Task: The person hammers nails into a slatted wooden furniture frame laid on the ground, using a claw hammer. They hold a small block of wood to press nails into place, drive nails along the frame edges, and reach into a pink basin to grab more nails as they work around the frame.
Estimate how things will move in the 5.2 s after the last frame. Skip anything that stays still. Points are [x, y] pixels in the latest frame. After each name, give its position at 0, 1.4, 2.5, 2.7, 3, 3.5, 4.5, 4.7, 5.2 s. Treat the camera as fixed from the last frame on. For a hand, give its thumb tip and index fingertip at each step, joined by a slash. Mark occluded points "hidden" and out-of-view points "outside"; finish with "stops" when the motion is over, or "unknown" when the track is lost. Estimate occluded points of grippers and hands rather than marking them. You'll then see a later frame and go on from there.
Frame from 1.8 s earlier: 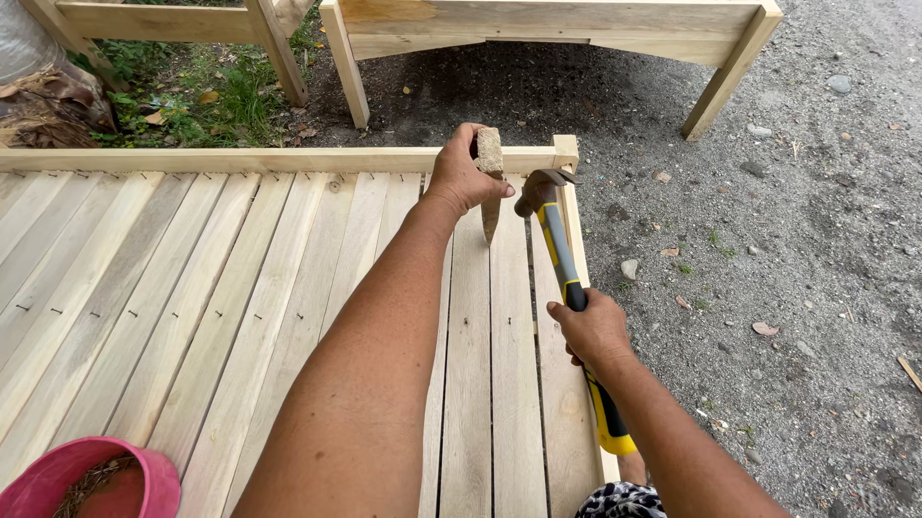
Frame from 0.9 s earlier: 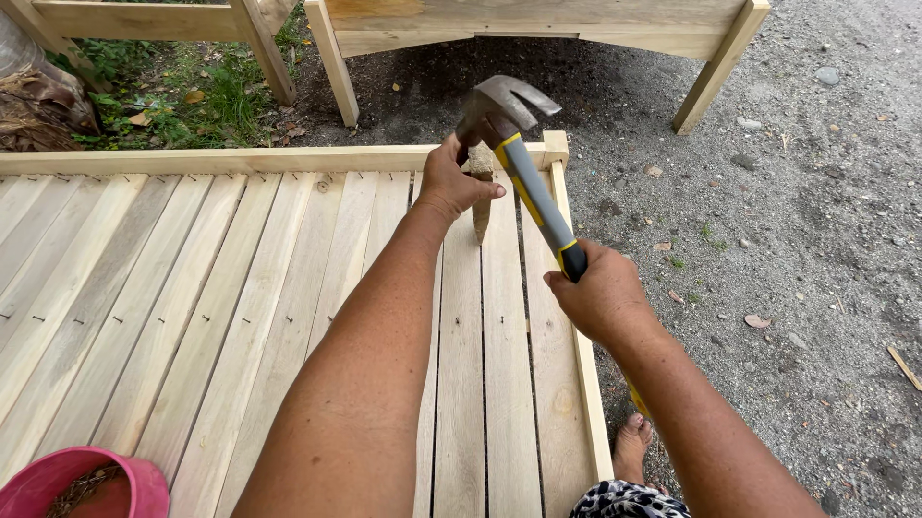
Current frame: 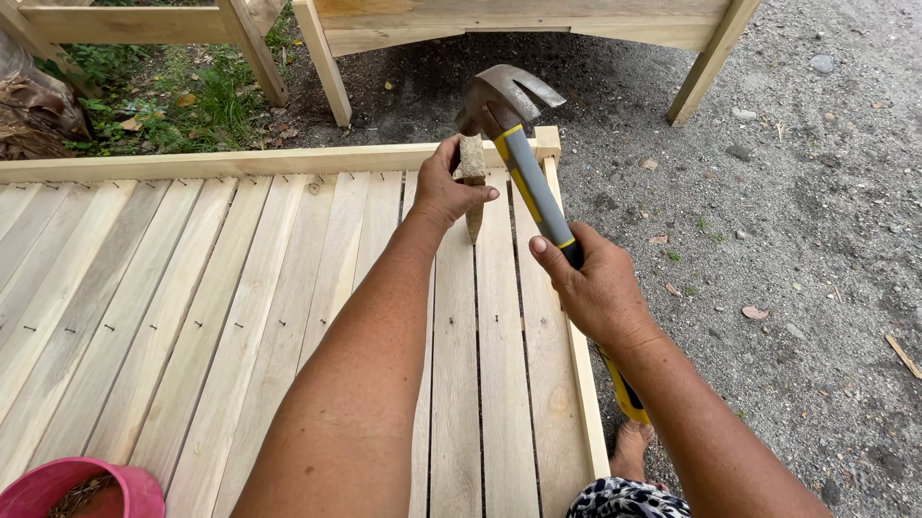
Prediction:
claw hammer with gray, black and yellow handle: [560, 235] [565, 273] [555, 291] [565, 268] [560, 284] [563, 293] [576, 289] stops
tapered wooden block: [473, 184] [475, 205] [471, 212] [471, 197] [471, 215] [472, 208] stops
left hand: [499, 194]/[471, 136] [501, 203]/[475, 149] [494, 210]/[470, 157] [493, 210]/[468, 158] [494, 217]/[474, 161] stops
right hand: [533, 243]/[551, 257] [538, 283]/[562, 297] [530, 301]/[552, 311] [529, 274]/[552, 286] [528, 293]/[553, 294] [533, 304]/[558, 311] [548, 303]/[569, 304] [547, 302]/[569, 301] [542, 304]/[565, 313]

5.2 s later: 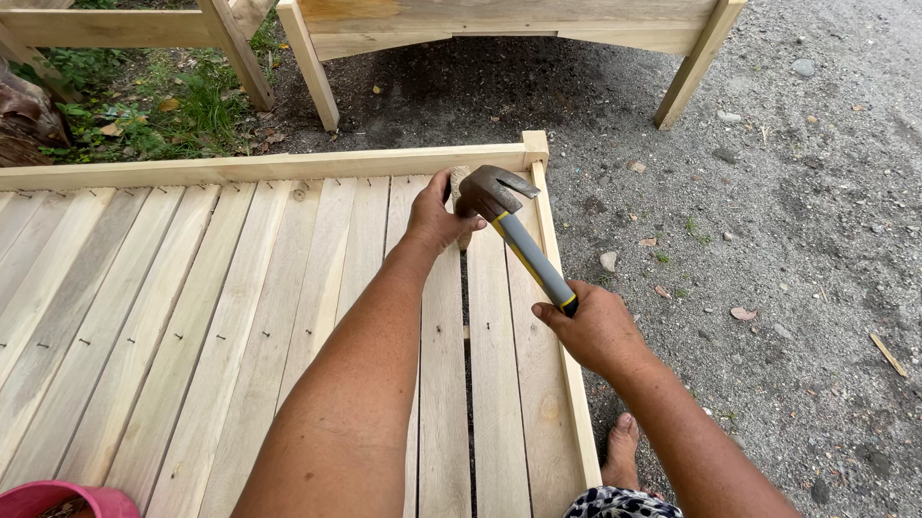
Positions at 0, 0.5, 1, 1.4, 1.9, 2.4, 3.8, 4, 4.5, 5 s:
claw hammer with gray, black and yellow handle: [560, 292] [557, 304] [586, 336] [571, 373] [566, 373] [563, 376] [572, 370] [562, 352] [569, 358] [563, 365]
tapered wooden block: [461, 213] [460, 202] [459, 207] [457, 207] [454, 196] stops
left hand: [487, 226]/[461, 171] [484, 227]/[457, 167] [481, 222]/[454, 162] [479, 222]/[450, 163] [475, 205]/[449, 148] [466, 212]/[441, 155] [459, 193]/[430, 147] stops
right hand: [532, 311]/[555, 319] [529, 320]/[550, 323] [562, 350]/[580, 351] [559, 393]/[573, 384] [554, 393]/[567, 382] [549, 391]/[560, 382] [564, 392]/[570, 376] [550, 371]/[559, 359] [556, 379]/[563, 367] [558, 385]/[562, 370]

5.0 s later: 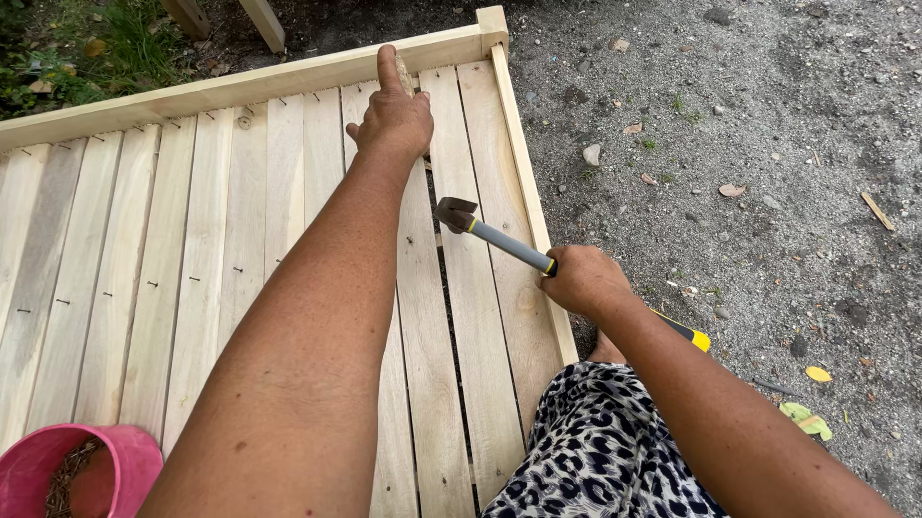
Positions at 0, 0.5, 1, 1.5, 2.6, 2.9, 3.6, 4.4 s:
left hand: [420, 98]/[375, 43] [424, 102]/[379, 45] [425, 109]/[379, 48] [417, 115]/[365, 43] [418, 92]/[371, 49] [425, 90]/[376, 44] [418, 100]/[388, 31] [426, 72]/[405, 61]

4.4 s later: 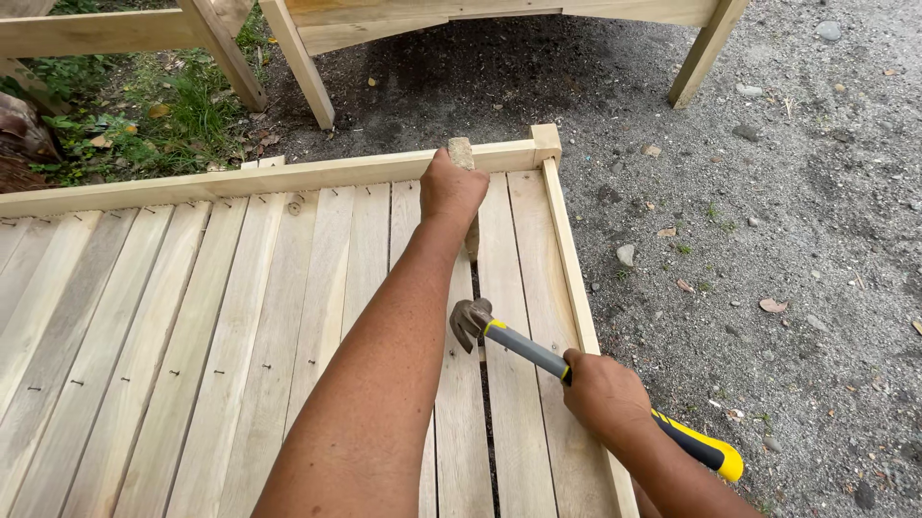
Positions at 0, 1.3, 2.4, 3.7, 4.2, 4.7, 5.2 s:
claw hammer with gray, black and yellow handle: [568, 373] [583, 262] [574, 276] [569, 199] [576, 199] [583, 211] [568, 227]
left hand: [477, 175]/[457, 162] [470, 155]/[441, 126] [468, 148]/[436, 113] [466, 163]/[450, 135] [476, 165]/[450, 135] [476, 170]/[452, 139] [474, 177]/[457, 151]
right hand: [571, 380]/[572, 372] [584, 268]/[582, 273] [574, 272]/[572, 276] [540, 225]/[560, 213] [556, 228]/[565, 212] [553, 236]/[570, 223] [543, 248]/[570, 236]

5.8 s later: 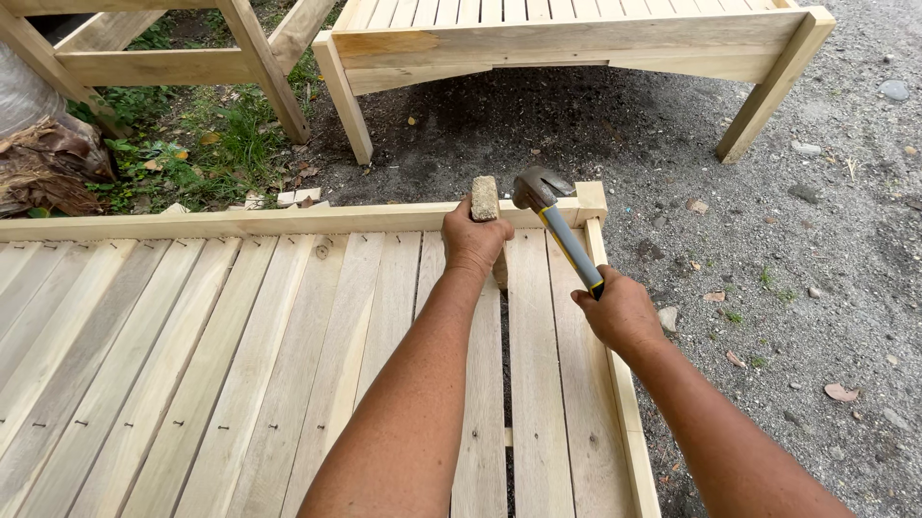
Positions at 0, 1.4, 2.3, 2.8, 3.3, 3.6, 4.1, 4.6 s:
claw hammer with gray, black and yellow handle: [592, 281] [591, 280] [590, 312] [605, 226] [575, 303] [564, 326] [561, 345] [560, 350]
tapered wooden block: [493, 233] [497, 231] [500, 230] [497, 230] [499, 228] [499, 252] [516, 324] [513, 303]
left hand: [509, 233]/[492, 203] [512, 227]/[494, 194] [513, 229]/[497, 192] [511, 230]/[483, 191] [513, 225]/[492, 188] [518, 254]/[496, 216] [540, 384]/[524, 317] [544, 319]/[498, 267]
right hand: [574, 298]/[593, 294] [574, 287]/[592, 283] [576, 321]/[600, 318] [589, 250]/[608, 250] [568, 318]/[587, 316] [555, 343]/[576, 339] [552, 364]/[572, 357] [551, 371]/[572, 367]

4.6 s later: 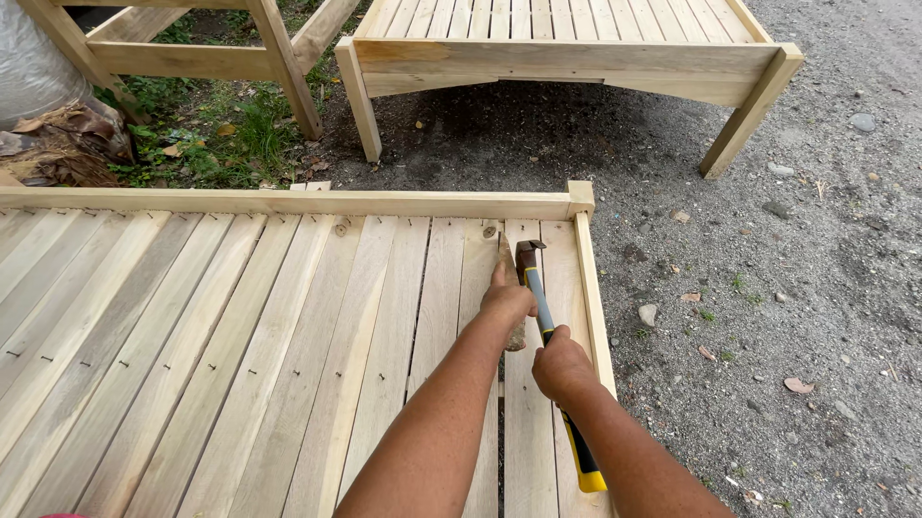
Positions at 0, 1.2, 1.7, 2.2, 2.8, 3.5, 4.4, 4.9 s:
tapered wooden block: [509, 288] hidden [520, 217] [526, 232] [511, 267] [495, 306] [448, 257] [454, 248]
left hand: [536, 301]/[497, 256] [503, 205]/[490, 198] [533, 223]/[525, 171] [530, 267]/[530, 200] [526, 203]/[522, 195] [515, 359]/[463, 326] [442, 287]/[441, 273] [437, 271]/[435, 264]

